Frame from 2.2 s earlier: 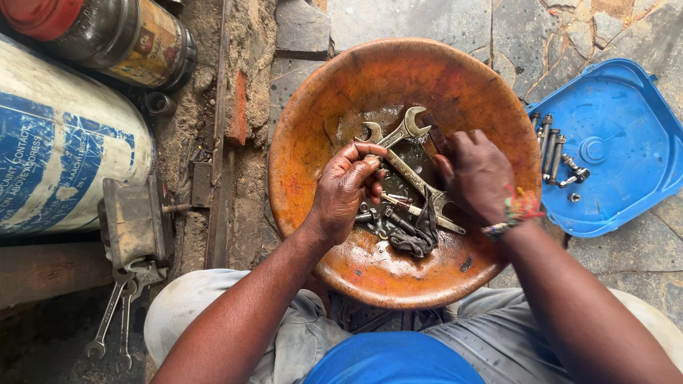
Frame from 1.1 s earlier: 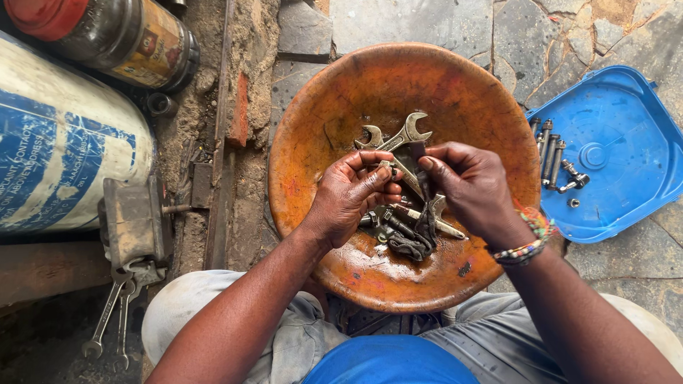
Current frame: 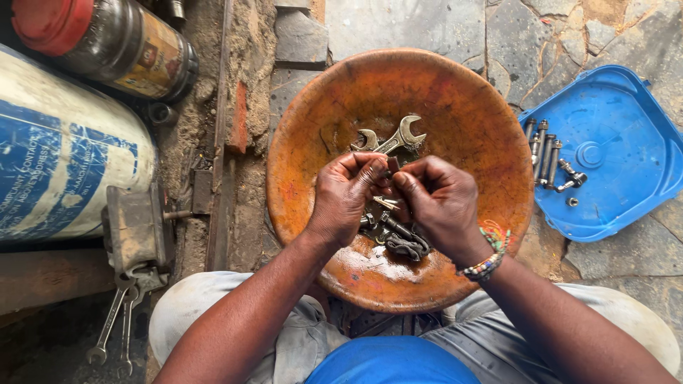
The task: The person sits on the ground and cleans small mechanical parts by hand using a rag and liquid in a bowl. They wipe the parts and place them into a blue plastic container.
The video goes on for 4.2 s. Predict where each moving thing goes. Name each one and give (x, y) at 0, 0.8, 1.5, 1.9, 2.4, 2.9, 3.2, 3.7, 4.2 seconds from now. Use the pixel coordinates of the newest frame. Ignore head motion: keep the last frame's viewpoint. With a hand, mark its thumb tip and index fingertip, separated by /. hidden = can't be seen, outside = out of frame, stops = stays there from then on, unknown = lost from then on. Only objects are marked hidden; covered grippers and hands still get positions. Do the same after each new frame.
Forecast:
small metal fitting: (384, 171) (394, 168) (382, 164) (381, 162) (400, 181) (376, 162) (380, 172) (384, 172) (389, 167)
dark sandpaper strip: (394, 166) (409, 151) (390, 163) (396, 162) (398, 153) (394, 158) (387, 162) (391, 162) (393, 156)
left hand: (381, 165)/(387, 164) (382, 167)/(391, 166) (375, 162)/(379, 157) (370, 157)/(378, 154) (395, 180)/(399, 177) (365, 154)/(375, 161) (372, 164)/(379, 167) (377, 162)/(385, 168) (387, 174)/(392, 160)
right hand: (401, 168)/(403, 171) (415, 159)/(415, 161) (398, 172)/(400, 177) (403, 169)/(405, 174) (403, 161)/(406, 166) (406, 169)/(407, 170) (396, 174)/(401, 174) (401, 170)/(405, 172) (406, 166)/(407, 167)

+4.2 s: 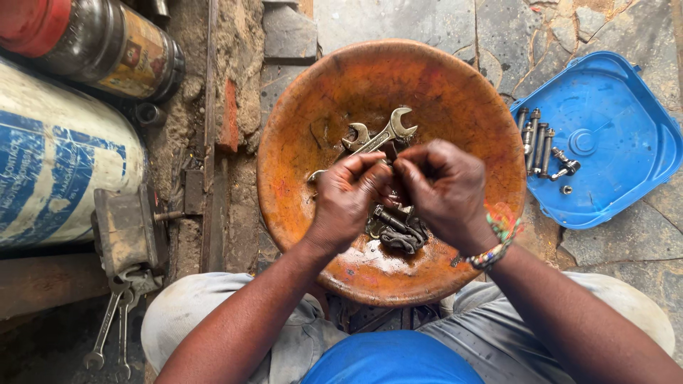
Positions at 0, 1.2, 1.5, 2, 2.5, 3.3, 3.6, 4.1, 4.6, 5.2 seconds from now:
small metal fitting: (387, 164) (389, 163) (393, 166) (372, 150) (390, 168) (386, 165) (391, 165) (368, 154) (385, 163) (398, 176)
dark sandpaper strip: (391, 154) (395, 152) (397, 143) (392, 180) (394, 159) (394, 166) (400, 163) (393, 176) (396, 161) (396, 157)
left hand: (385, 171)/(390, 158) (388, 168)/(392, 156) (393, 172)/(395, 159) (360, 147)/(378, 146) (382, 164)/(392, 164) (382, 161)/(393, 160) (385, 164)/(395, 159) (364, 141)/(377, 138) (371, 155)/(385, 156) (395, 177)/(408, 170)
right hand: (404, 163)/(406, 164) (403, 158)/(403, 161) (405, 151)/(405, 152) (406, 181)/(408, 180) (406, 170)/(410, 168) (403, 171)/(408, 171) (407, 168)/(411, 168) (397, 179)/(404, 177) (408, 172)/(411, 167) (410, 167)/(413, 161)

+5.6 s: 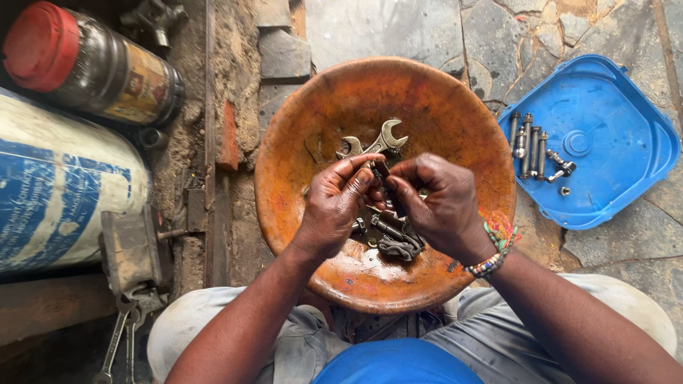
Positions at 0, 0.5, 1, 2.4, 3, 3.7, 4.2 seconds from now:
small metal fitting: (375, 173) (377, 168) (359, 160) (369, 167) (380, 181) (388, 183) (376, 170)
dark sandpaper strip: (382, 172) (386, 166) (380, 185) (383, 181) (383, 167) (388, 163) (397, 164)
left hand: (371, 175)/(385, 163) (373, 172)/(388, 160) (353, 161)/(370, 148) (359, 165)/(373, 159) (375, 184)/(382, 169) (384, 187)/(387, 173) (368, 178)/(371, 159)

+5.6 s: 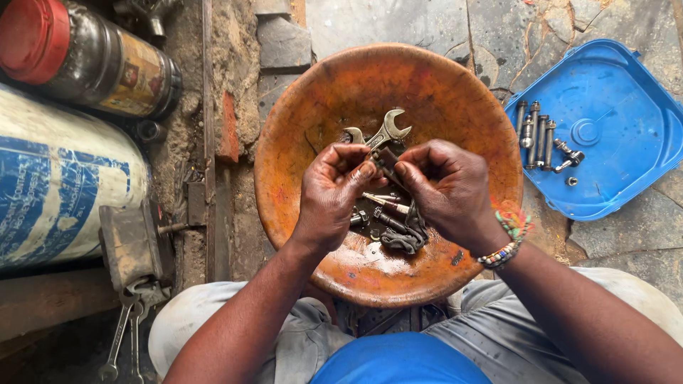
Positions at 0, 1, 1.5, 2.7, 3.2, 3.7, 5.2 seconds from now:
small metal fitting: (375, 159) (386, 177) (391, 181) (373, 178) (369, 161) stops
dark sandpaper strip: (388, 159) (383, 159) (386, 159) (381, 171) (380, 164) stops
left hand: (367, 166)/(365, 154) (375, 179)/(380, 168) (380, 180)/(385, 170) (365, 170)/(373, 167) (357, 156)/(368, 155) (369, 167)/(375, 153) (363, 164)/(371, 162)

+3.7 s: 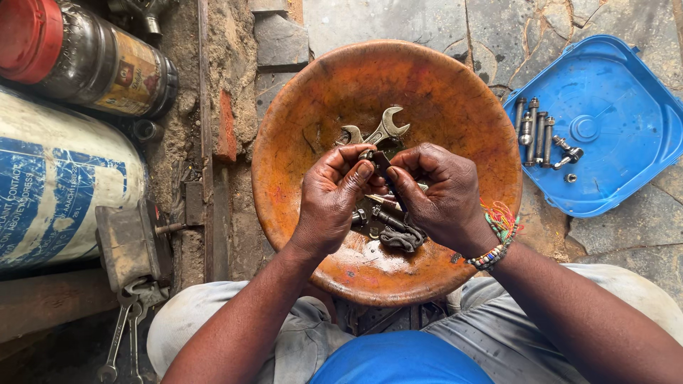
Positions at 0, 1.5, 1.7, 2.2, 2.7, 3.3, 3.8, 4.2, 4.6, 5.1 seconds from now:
small metal fitting: (367, 158) (371, 157) (370, 161) (350, 149) (350, 161) (346, 165) (350, 164) (336, 158) (343, 154) (355, 168)
dark sandpaper strip: (381, 163) (384, 163) (389, 185) (410, 153) (410, 153) (410, 153) (410, 153) (410, 153) (410, 153) hidden
dark wet rag: (400, 238) (400, 238) (400, 238) (400, 238) (405, 190) (387, 184) (385, 207) (380, 209) (378, 207) (389, 176)
left hand: (368, 164)/(375, 150) (362, 161)/(370, 159) (359, 157)/(369, 156) (343, 151)/(347, 140) (332, 148)/(359, 153) (329, 150)/(357, 159) (339, 154)/(351, 156) (341, 156)/(342, 151) (343, 156)/(345, 156) (345, 160)/(361, 164)
right hand: (393, 172)/(399, 169) (393, 168)/(397, 166) (393, 178)/(396, 172) (402, 218)/(403, 202) (413, 191)/(401, 167) (395, 191)/(388, 177) (391, 216)/(375, 199) (384, 205)/(377, 196) (381, 204)/(372, 198) (398, 171)/(383, 158)

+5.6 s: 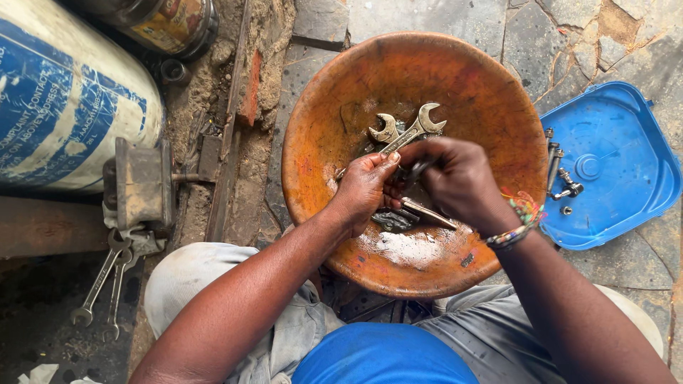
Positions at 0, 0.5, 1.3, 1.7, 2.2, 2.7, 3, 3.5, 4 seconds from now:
small metal fitting: (400, 162) (406, 171) (398, 164) (396, 159) (406, 158) (411, 171) (410, 167) (411, 171) (414, 173)
dark wet rag: (417, 171) (417, 170) (441, 148) (420, 164) (433, 171) (435, 177) (439, 175) (430, 180) (409, 174)
left hand: (396, 155)/(403, 170) (399, 162)/(410, 168) (393, 159)/(392, 158) (392, 151)/(395, 157) (400, 157)/(403, 164) (407, 164)/(406, 168) (405, 161)/(403, 174) (408, 164)/(406, 177) (422, 178)/(412, 166)
right hand: (428, 168)/(405, 161) (412, 158)/(401, 156) (430, 156)/(425, 139) (408, 180)/(409, 166) (412, 173)/(415, 168) (414, 174)/(413, 173) (422, 174)/(427, 165) (419, 183)/(423, 176) (424, 177)/(418, 172)

